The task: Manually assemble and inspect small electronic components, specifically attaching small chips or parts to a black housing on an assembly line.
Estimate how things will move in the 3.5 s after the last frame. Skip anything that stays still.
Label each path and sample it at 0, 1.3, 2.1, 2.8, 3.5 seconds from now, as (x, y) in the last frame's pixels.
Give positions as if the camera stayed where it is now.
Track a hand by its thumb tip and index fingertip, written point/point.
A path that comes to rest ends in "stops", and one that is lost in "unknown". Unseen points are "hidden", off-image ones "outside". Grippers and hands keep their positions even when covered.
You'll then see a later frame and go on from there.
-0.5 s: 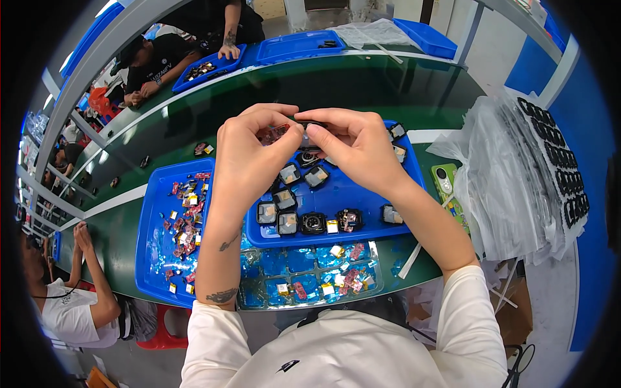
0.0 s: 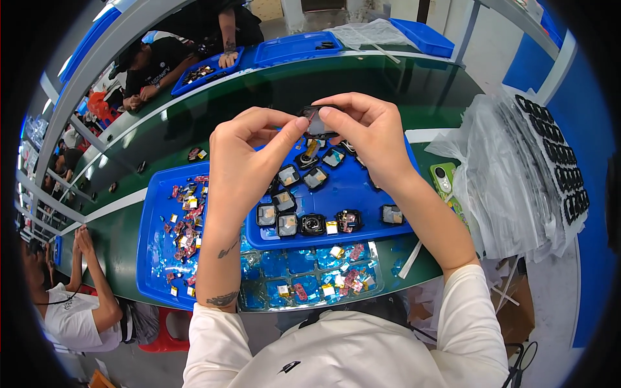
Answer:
black housing with red circuit board and battery: (318, 120) (347, 106) (405, 118) (379, 123) (379, 123)
blue tray of red circuit boards: (186, 232) (186, 232) (186, 232) (186, 232) (177, 277)
left hand: (301, 125)/(297, 123) (292, 116)/(279, 112) (225, 79)/(260, 107) (152, 298)/(156, 278) (171, 342)/(158, 337)
right hand: (322, 113)/(316, 105) (350, 93)/(348, 88) (406, 108)/(402, 108) (362, 230)/(356, 217) (367, 211)/(362, 204)

